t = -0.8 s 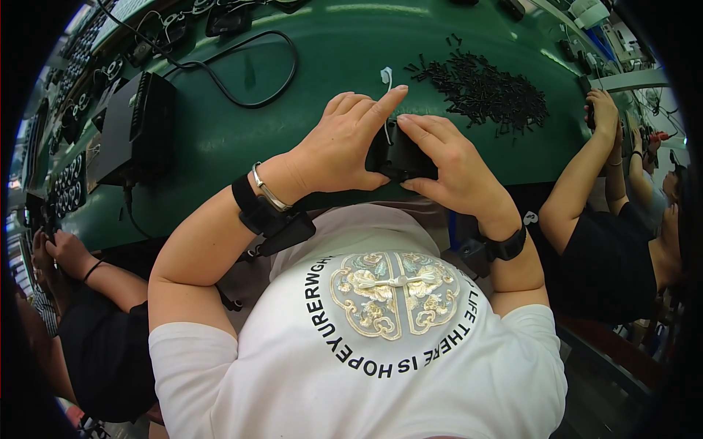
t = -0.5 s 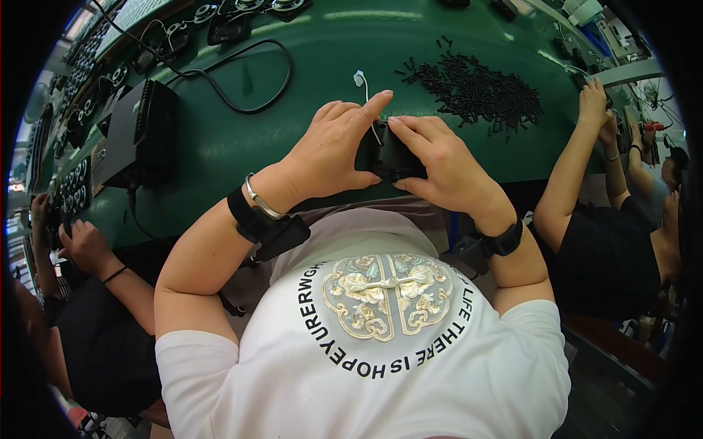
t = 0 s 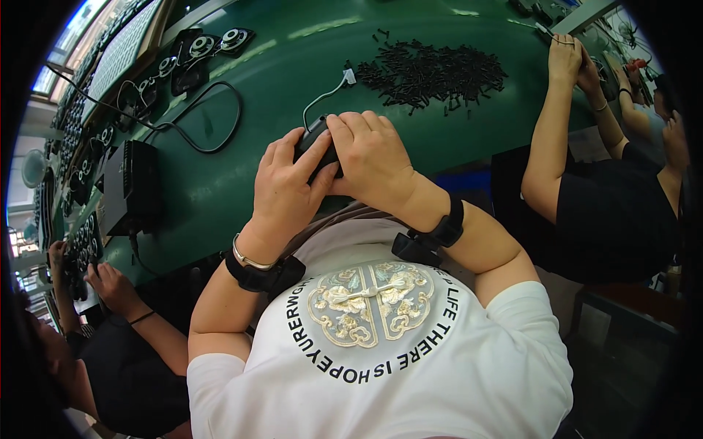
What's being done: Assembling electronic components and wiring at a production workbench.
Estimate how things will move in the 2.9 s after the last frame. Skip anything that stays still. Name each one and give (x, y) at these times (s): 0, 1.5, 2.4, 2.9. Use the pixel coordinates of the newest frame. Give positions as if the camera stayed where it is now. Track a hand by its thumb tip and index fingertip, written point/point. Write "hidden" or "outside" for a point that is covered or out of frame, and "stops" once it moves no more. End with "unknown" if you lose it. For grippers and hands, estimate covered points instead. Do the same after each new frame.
black plastic speaker housing with white wire: (320, 151) (326, 165) stops
small black screw: hidden (412, 95) (352, 158) (344, 175)
left hand: (332, 172)/(328, 136) (329, 195)/(336, 155) stops
right hand: (332, 172)/(336, 117) (415, 101)/(412, 95) (357, 157)/(360, 156) (351, 171)/(359, 159)

